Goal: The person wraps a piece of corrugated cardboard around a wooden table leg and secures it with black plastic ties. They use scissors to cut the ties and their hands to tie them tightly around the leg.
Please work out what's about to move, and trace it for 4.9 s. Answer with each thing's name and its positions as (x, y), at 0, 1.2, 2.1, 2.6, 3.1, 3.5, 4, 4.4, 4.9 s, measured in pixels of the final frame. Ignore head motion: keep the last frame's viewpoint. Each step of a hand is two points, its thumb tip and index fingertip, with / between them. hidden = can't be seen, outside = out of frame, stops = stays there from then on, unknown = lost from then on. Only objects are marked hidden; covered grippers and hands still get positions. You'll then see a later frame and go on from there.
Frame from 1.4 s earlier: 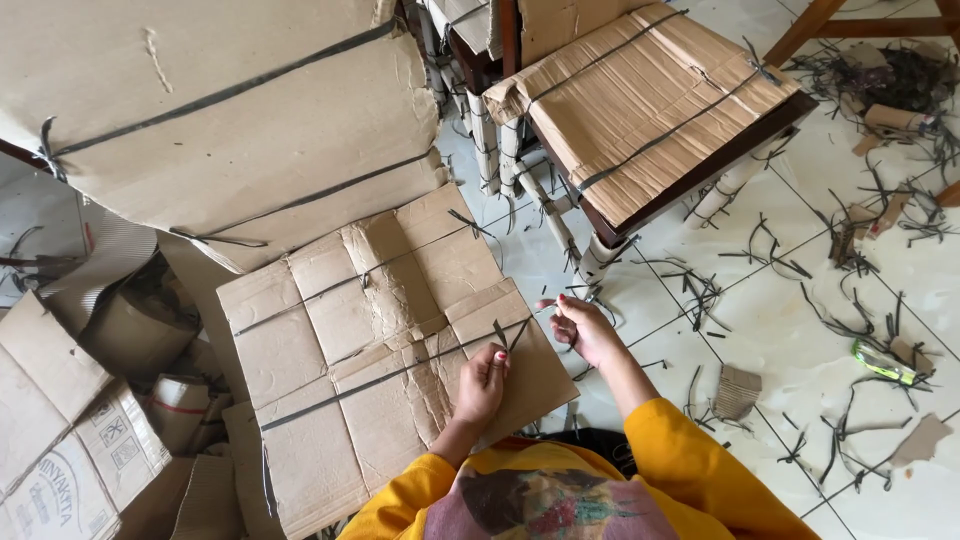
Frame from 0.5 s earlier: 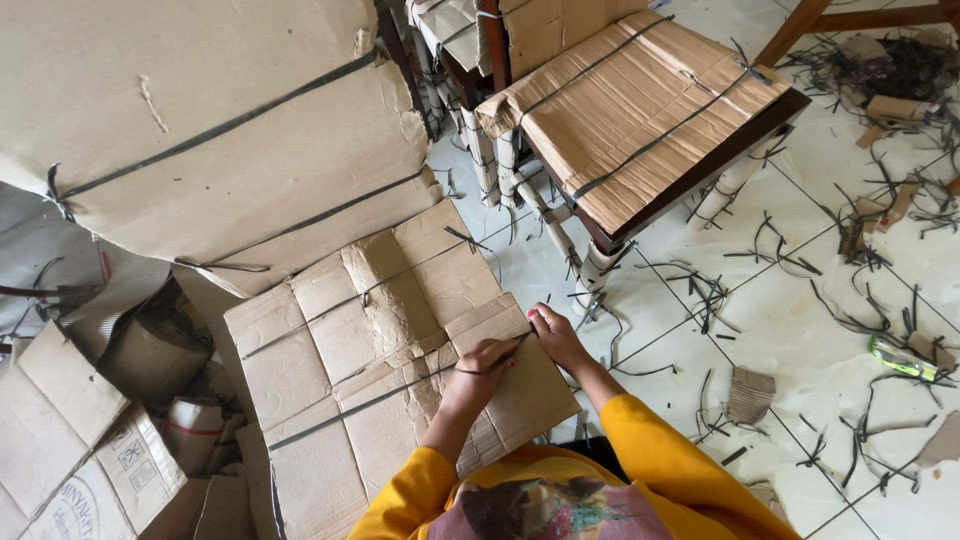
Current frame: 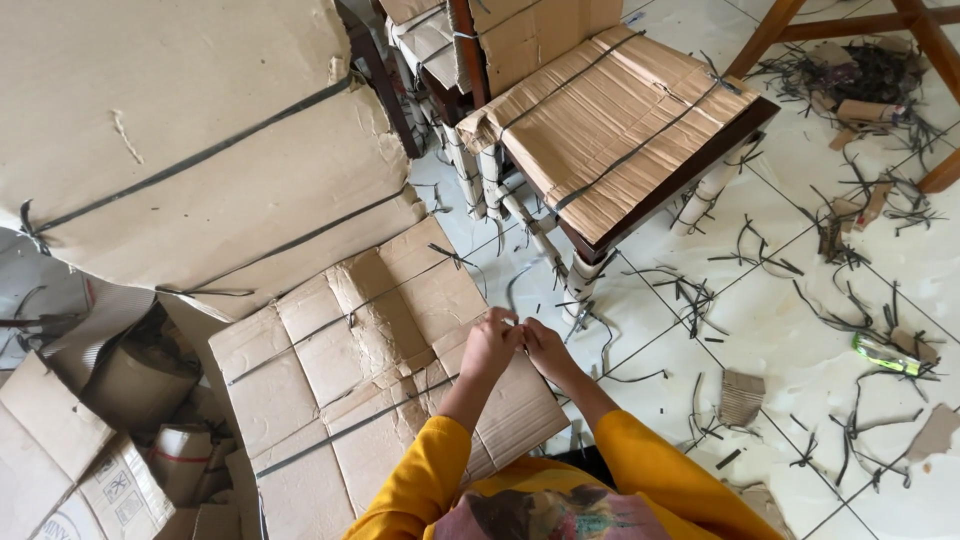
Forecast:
long black strap: (393, 407) (392, 403) (387, 404) (393, 402) (387, 407) (386, 410) (410, 401) (425, 397) (425, 397)
left hand: (517, 330)/(513, 321) (522, 333)/(523, 333) (506, 339)/(512, 314) (515, 346)/(514, 318) (487, 374)/(488, 359) (474, 376)/(471, 367) (557, 482)/(565, 480) outside outside
right hand: (525, 325)/(523, 342) (533, 340)/(531, 337) (522, 340)/(523, 333) (537, 330)/(530, 332) (558, 315)/(551, 316) (562, 328)/(557, 328) (610, 466)/(606, 466) (640, 505)/(635, 508) (637, 490)/(633, 496)

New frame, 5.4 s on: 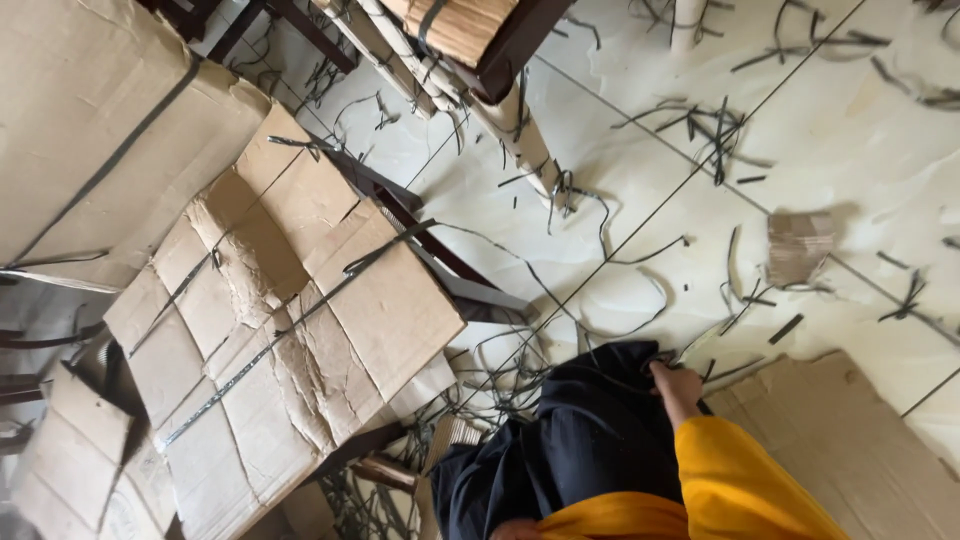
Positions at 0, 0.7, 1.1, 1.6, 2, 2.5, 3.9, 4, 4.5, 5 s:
long black strap: (300, 320) (290, 334) (269, 346) (264, 352) stops
scissors with black and red handles: (682, 357) (590, 306) (495, 279) (488, 266) (492, 250) (695, 366) (634, 290) stops
short black strap piece: hidden hidden hidden hidden hidden (593, 430) (546, 444) (565, 466) (553, 456) (524, 442)
corrugated cardboard strip: (447, 450) (447, 450) (447, 450) (447, 450) (447, 450) (447, 450) (447, 450) (447, 450) (447, 450) (478, 483)
right hand: (653, 365)/(654, 384) (663, 304)/(592, 365) (530, 253)/(497, 329) (499, 246)/(469, 318) (495, 238)/(477, 290) (668, 370)/(695, 403) (574, 473)/(572, 475) (572, 476)/(569, 477) (568, 467)/(565, 466) (527, 447)/(530, 448)

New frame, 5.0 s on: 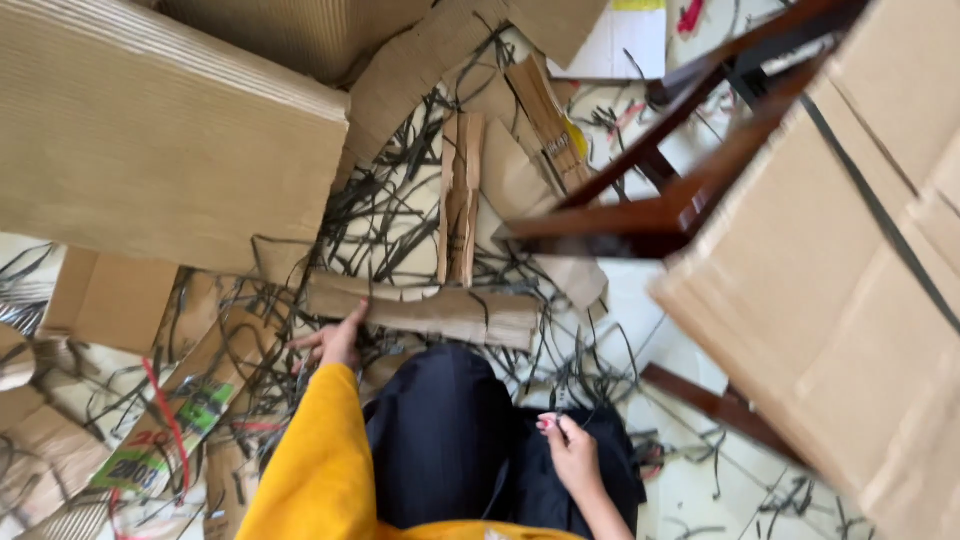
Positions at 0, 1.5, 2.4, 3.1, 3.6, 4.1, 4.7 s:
short black strap piece: (550, 414) hidden outside hidden hidden outside (532, 444)
corrugated cardboard strip: (425, 310) (394, 309) (394, 309) (394, 309) (394, 309) (394, 309) (484, 428)
left hand: (366, 299)/(291, 354) (367, 306)/(379, 313) (337, 380)/(351, 356) (334, 385)/(340, 358) (335, 362)/(347, 338) (383, 347)/(390, 338) (489, 454)/(481, 387)
right hand: (553, 423)/(543, 418) (483, 322)/(510, 309) outside (553, 529)/(562, 529) (664, 530)/(659, 522) outside (528, 451)/(527, 450)

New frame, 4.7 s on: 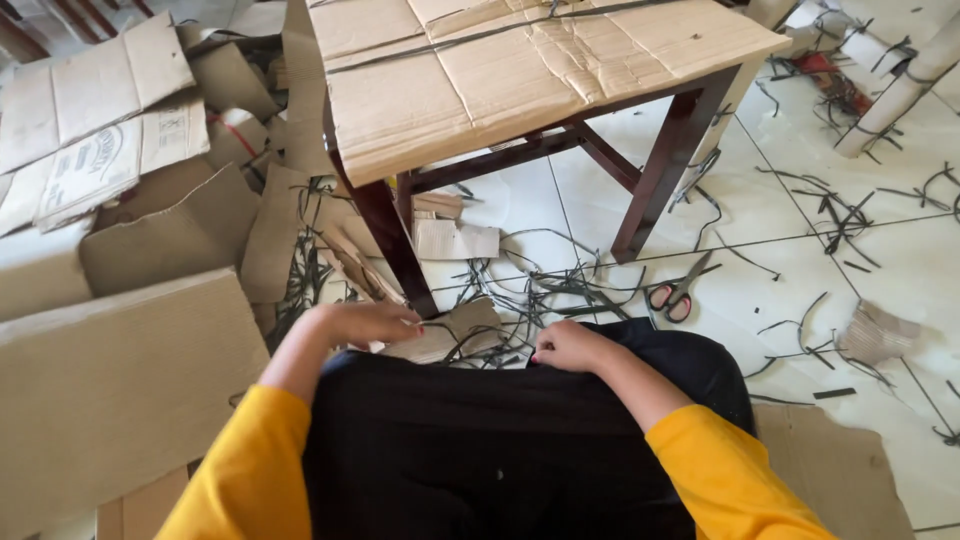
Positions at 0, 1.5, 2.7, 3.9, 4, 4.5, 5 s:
short black strap piece: (537, 351) hidden (555, 285) (488, 274) (512, 272) (529, 277) (549, 284)
corrugated cardboard strip: (438, 333) (462, 335) (500, 302) (476, 237) (516, 225) (540, 289) (561, 247)
narrow folded brown cardboard scrap: (357, 267) (357, 267) (357, 267) (357, 267) (353, 265) (287, 248) (287, 248)
left hand: (431, 326)/(418, 315) (493, 382)/(483, 383) (452, 364)/(453, 365) (392, 316)/(395, 300) (415, 318)/(419, 304) (410, 342)/(405, 340) (521, 350)/(528, 326)
right hand: (538, 357)/(543, 361) (458, 333)/(453, 314) (549, 289)/(538, 280) (476, 270)/(478, 272) (499, 268)/(507, 274) (502, 277)/(509, 286) (534, 270)/(542, 287)

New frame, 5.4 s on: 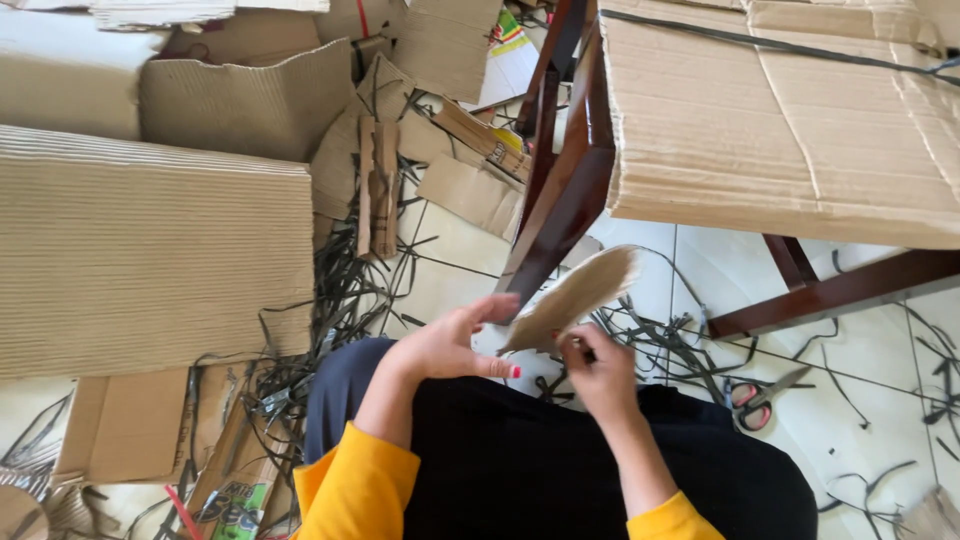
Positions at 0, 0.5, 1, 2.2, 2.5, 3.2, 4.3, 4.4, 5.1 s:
short black strap piece: (582, 348) (545, 338) hidden (591, 405) (658, 374) hidden hidden hidden hidden
corrugated cardboard strip: (570, 300) (443, 240) (498, 246) (556, 259) (553, 254) (541, 248) (537, 242) (535, 239) (531, 233)
thin black plastic tie: hidden hidden hidden hidden hidden hidden hidden (627, 336) (598, 308)
left hand: (519, 382)/(514, 304) (461, 278)/(460, 237) (541, 316)/(477, 231) (548, 272)/(488, 214) (543, 268)/(505, 264) (546, 267)/(515, 270) stops
right hand: (559, 337)/(557, 343) (520, 319)/(519, 327) (514, 317)/(519, 312) (599, 412)/(583, 404) (666, 382)/(656, 346) (554, 337)/(564, 331) (635, 341)/(633, 337) (624, 338)/(622, 334) (581, 308)/(581, 308)

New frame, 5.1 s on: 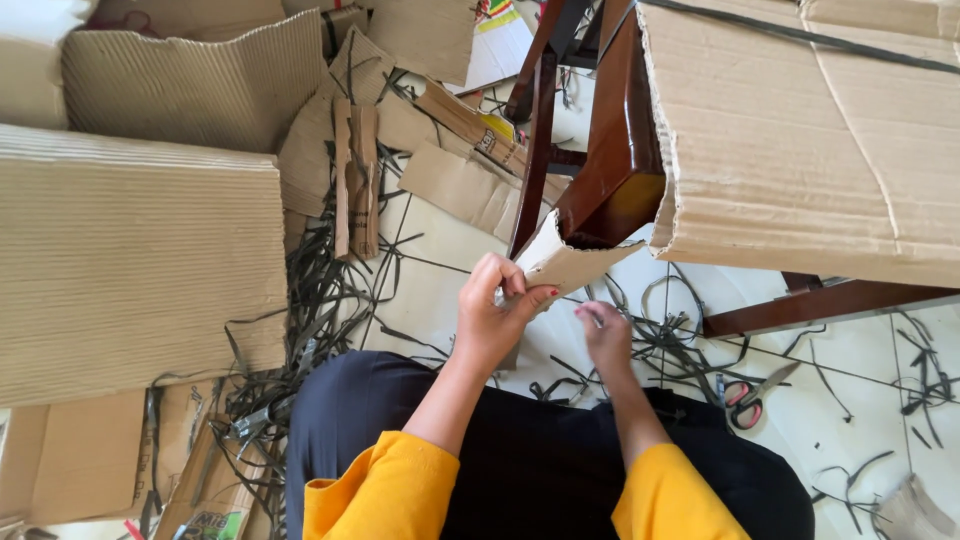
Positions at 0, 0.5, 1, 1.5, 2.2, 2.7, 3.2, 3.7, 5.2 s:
corrugated cardboard strip: (552, 273) (546, 292) (537, 297) (530, 295) (535, 304) (519, 296) stops
thin black plastic tie: (594, 312) (671, 281) (651, 269) (530, 224) (522, 251) (542, 270) (546, 272) (592, 282) (586, 285)
left hand: (556, 288)/(517, 291) (547, 286)/(519, 289) (541, 277)/(520, 269) (547, 271)/(470, 189) (542, 273)/(519, 238) (561, 320)/(579, 326) (594, 375)/(588, 342) (584, 286)/(588, 286) (580, 280)/(588, 286)
right hand: (576, 312)/(577, 312) (679, 285)/(676, 276) (665, 226)/(685, 205) (621, 243)/(641, 239) (604, 280)/(629, 274) (563, 269)/(595, 309) (589, 323)/(565, 307) (664, 320)/(666, 288) (576, 292)/(587, 296)

